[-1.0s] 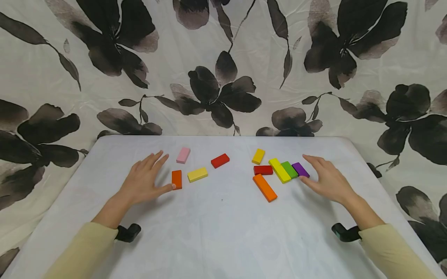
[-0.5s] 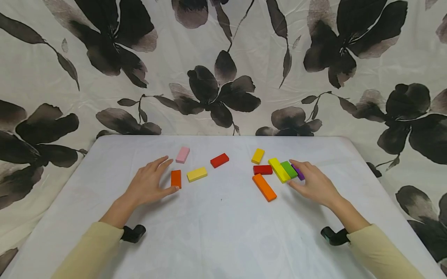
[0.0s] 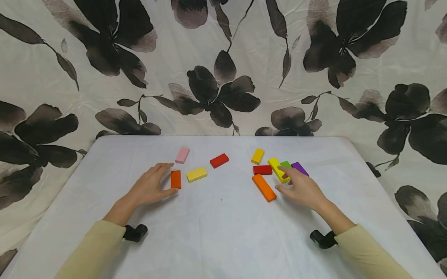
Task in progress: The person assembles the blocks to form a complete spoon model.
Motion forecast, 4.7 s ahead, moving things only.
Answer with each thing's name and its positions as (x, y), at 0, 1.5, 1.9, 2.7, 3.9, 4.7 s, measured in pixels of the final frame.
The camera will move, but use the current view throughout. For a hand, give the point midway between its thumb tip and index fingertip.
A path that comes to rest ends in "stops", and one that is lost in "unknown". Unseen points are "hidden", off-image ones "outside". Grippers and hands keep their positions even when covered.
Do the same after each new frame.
short orange block: (176, 179) (175, 180) (176, 180) (176, 178) (206, 175) (212, 176)
long orange block: (264, 188) (264, 187) (264, 187) (256, 191) (241, 198) (239, 201)
left hand: (167, 176) (168, 179) (167, 180) (169, 177) (198, 175) (204, 176)
right hand: (268, 178) (251, 185) (252, 186) (244, 190) (231, 197) (232, 197)

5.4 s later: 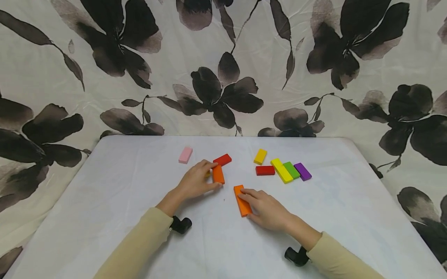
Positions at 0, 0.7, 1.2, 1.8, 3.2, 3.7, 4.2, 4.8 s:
short orange block: (218, 174) (226, 173) (231, 173) (234, 174) (233, 176) (234, 177) stops
left hand: (211, 174) (217, 173) (223, 173) (226, 174) (223, 173) (221, 174) (221, 177) (221, 180)

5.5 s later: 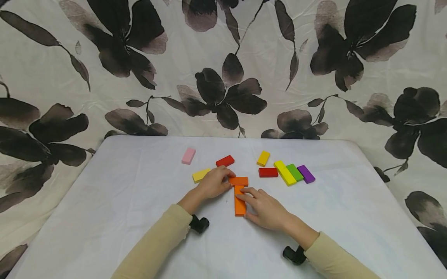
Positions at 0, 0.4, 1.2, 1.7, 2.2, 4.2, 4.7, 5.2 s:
right hand: (231, 204) (231, 204) (231, 204) (232, 203) (241, 190) (256, 172) (256, 173) (257, 178)

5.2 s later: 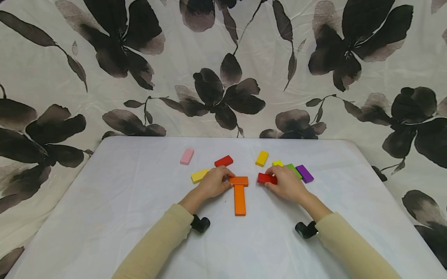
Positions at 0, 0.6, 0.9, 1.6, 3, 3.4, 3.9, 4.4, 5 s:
red block: (267, 179) (265, 194) (264, 202) (258, 221) (251, 228) (250, 230) (244, 230) (241, 228) (241, 227)
right hand: (256, 178) (253, 194) (251, 202) (247, 221) (242, 227) (239, 230) (233, 232) stops

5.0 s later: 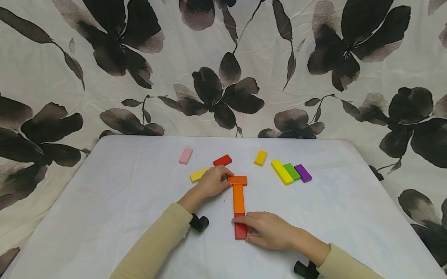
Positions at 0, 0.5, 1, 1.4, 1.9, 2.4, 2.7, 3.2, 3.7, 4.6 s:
left hand: (222, 179) (223, 179) (222, 179) (222, 179) (224, 185) (229, 195) (231, 199) unknown
right hand: (230, 229) (230, 229) (234, 224) (244, 214) (262, 192) (280, 174) (285, 170) (288, 172) (291, 173) (293, 172)

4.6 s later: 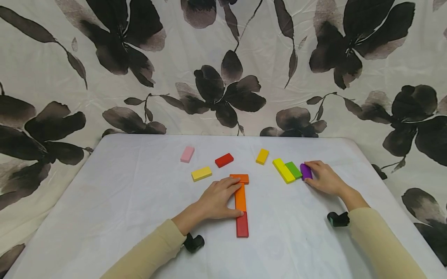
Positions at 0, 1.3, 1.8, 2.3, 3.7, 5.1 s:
purple block: (306, 172) (306, 177) (293, 188) (279, 202) (248, 246) (244, 249)
right hand: (294, 171) (293, 176) (280, 188) (266, 202) (234, 244) (230, 250)

